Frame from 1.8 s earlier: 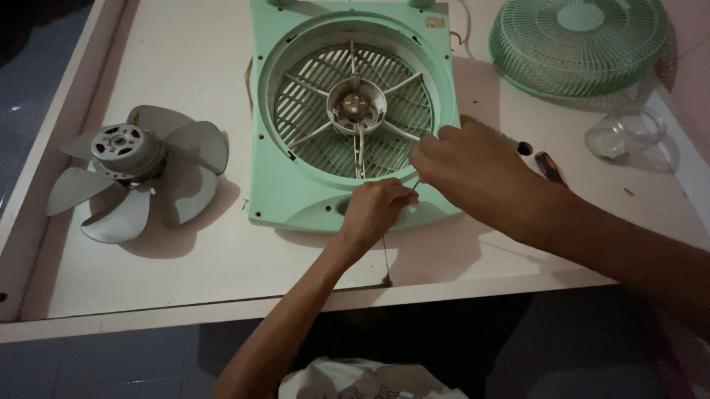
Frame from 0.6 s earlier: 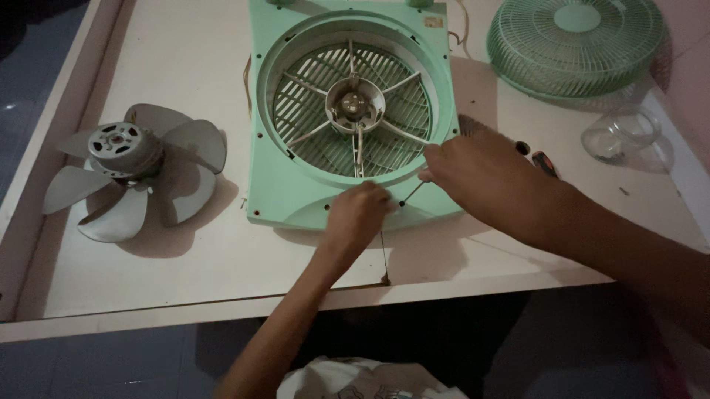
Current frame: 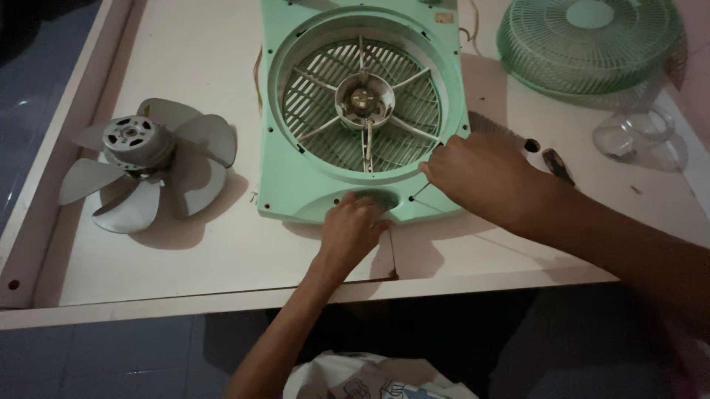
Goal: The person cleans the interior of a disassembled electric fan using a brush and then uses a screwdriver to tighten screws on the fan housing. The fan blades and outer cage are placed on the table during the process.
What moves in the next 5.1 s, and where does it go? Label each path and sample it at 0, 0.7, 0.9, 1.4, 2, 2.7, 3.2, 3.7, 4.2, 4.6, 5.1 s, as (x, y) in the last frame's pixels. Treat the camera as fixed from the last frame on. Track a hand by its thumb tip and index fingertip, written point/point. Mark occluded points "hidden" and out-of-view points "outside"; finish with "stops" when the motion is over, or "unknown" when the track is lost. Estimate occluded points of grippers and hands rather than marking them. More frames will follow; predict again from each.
left hand: (388, 227)/(386, 210) (390, 227)/(387, 212) (391, 227)/(386, 212) (389, 226)/(385, 212) (390, 227)/(386, 212) (393, 226)/(389, 210) (392, 226)/(390, 209) (391, 226)/(387, 213) (384, 232)/(391, 206) (379, 237)/(386, 215) (379, 241)/(385, 213)
right hand: (428, 176)/(461, 180) (438, 178)/(458, 173) (422, 198)/(426, 170) (432, 185)/(439, 167) (430, 184)/(424, 166) (429, 192)/(448, 164) (413, 204)/(410, 157) (417, 196)/(415, 171) (446, 192)/(438, 173) (435, 189)/(459, 172) (470, 179)/(470, 161)

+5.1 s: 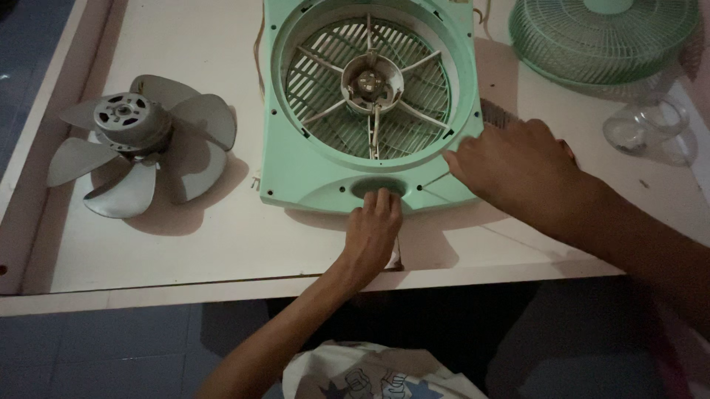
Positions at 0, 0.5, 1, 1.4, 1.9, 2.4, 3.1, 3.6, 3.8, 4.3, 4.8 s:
left hand: (381, 231)/(388, 202) (382, 226)/(390, 201) (380, 222)/(389, 203) stops
right hand: (480, 168)/(480, 150) (458, 164)/(503, 167) (439, 184)/(479, 159) (442, 171)/(454, 153) (442, 170)/(464, 153) (453, 171)/(478, 160) (449, 173)/(462, 148) (447, 161)/(479, 153) (445, 179)/(454, 156) (462, 162)/(457, 142) (442, 171)/(456, 146)

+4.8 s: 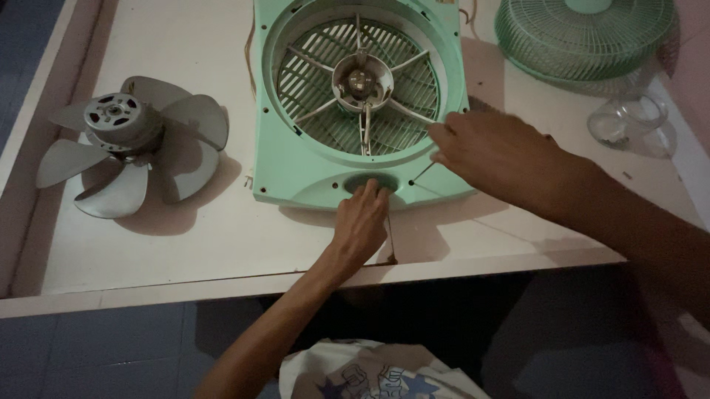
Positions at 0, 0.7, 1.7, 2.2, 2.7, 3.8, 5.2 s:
left hand: (375, 214)/(384, 196) (378, 212)/(381, 199) (379, 211)/(384, 197) (380, 212)/(384, 196) (382, 211)/(387, 191) (382, 211)/(385, 192) (423, 179)/(426, 174)
right hand: (435, 164)/(448, 140) (452, 165)/(439, 154) (430, 160)/(442, 140) (453, 143)/(454, 136) (428, 169)/(425, 135) (458, 167)/(441, 152) (449, 149)/(492, 148)

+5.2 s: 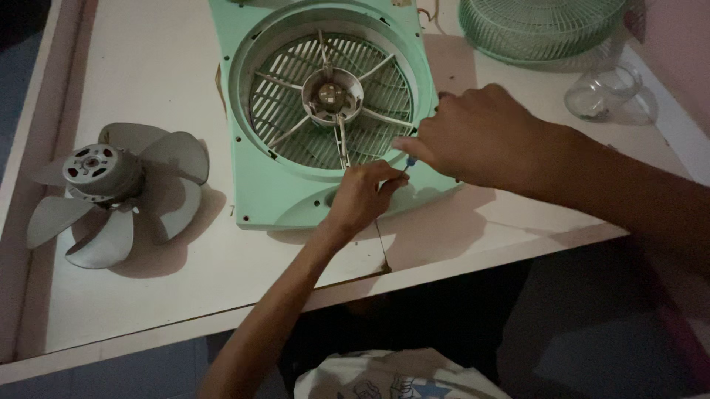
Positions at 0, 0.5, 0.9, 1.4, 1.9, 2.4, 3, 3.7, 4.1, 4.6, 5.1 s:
right hand: (419, 156)/(463, 148) (421, 163)/(451, 144) (409, 173)/(427, 135) (422, 166)/(424, 144) (411, 165)/(445, 157) (421, 158)/(404, 154) (420, 182)/(426, 156) (435, 170)/(414, 149) (411, 182)/(435, 162) (409, 163)/(460, 160) (425, 174)/(434, 136)

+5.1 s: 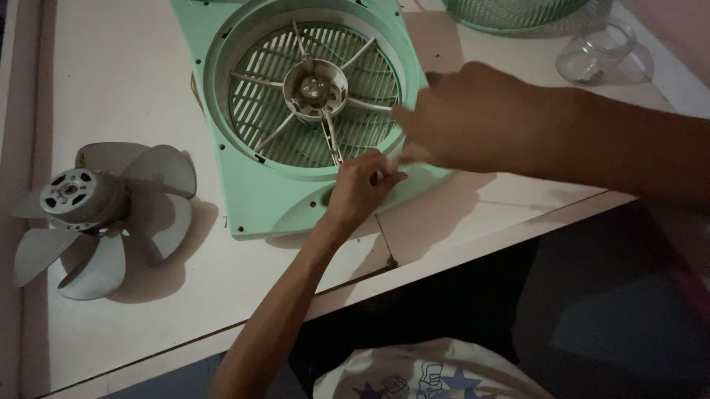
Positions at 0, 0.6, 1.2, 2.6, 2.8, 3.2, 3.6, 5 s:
blue-handled screwdriver: (404, 158) (402, 153) (402, 156) (406, 166) (400, 163) (412, 157) (409, 156) (505, 127)
left hand: (403, 177)/(391, 178) (363, 214)/(366, 197) (358, 216)/(362, 204) (366, 216)/(367, 200) (367, 216)/(368, 199) (367, 215)/(366, 203) (367, 215)/(366, 205) (420, 200)/(426, 183)
right hand: (420, 163)/(425, 121) (430, 145)/(416, 131) (392, 186)/(387, 142) (442, 163)/(414, 143) (416, 170)/(391, 151) (407, 153)/(446, 138) (408, 175)/(414, 153) (501, 133)/(509, 123)

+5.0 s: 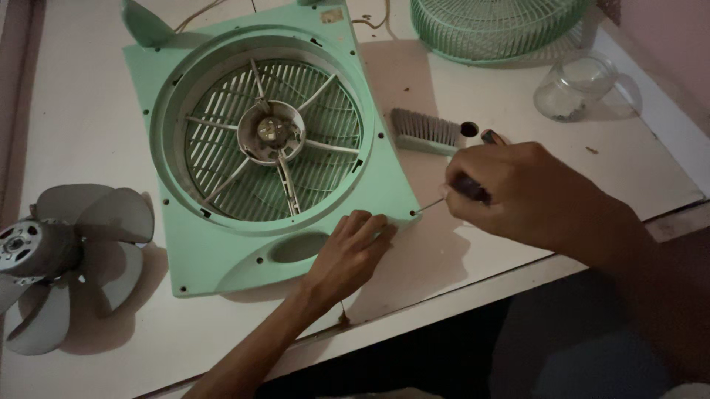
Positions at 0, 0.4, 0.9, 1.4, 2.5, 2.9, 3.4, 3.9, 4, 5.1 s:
blue-handled screwdriver: (455, 193) (432, 189) (440, 198) (444, 197) (453, 200) (430, 207) (431, 189) (414, 210) (412, 212) (407, 205)
left hand: (384, 250)/(390, 233) (377, 247)/(387, 230) (376, 250)/(386, 234) (371, 252)/(385, 234) (366, 256)/(387, 235) (367, 258)/(387, 234) (367, 255)/(384, 234) (374, 250)/(383, 234) (369, 252)/(383, 235) (381, 229)/(383, 221)
right hand: (449, 200)/(459, 188) (427, 206)/(437, 190) (449, 214)/(466, 200) (498, 216)/(474, 199) (482, 212)/(467, 196) (478, 220)/(458, 201) (465, 189)/(456, 176) (445, 219)/(421, 207) (439, 219)/(422, 209) (408, 206)/(423, 183)

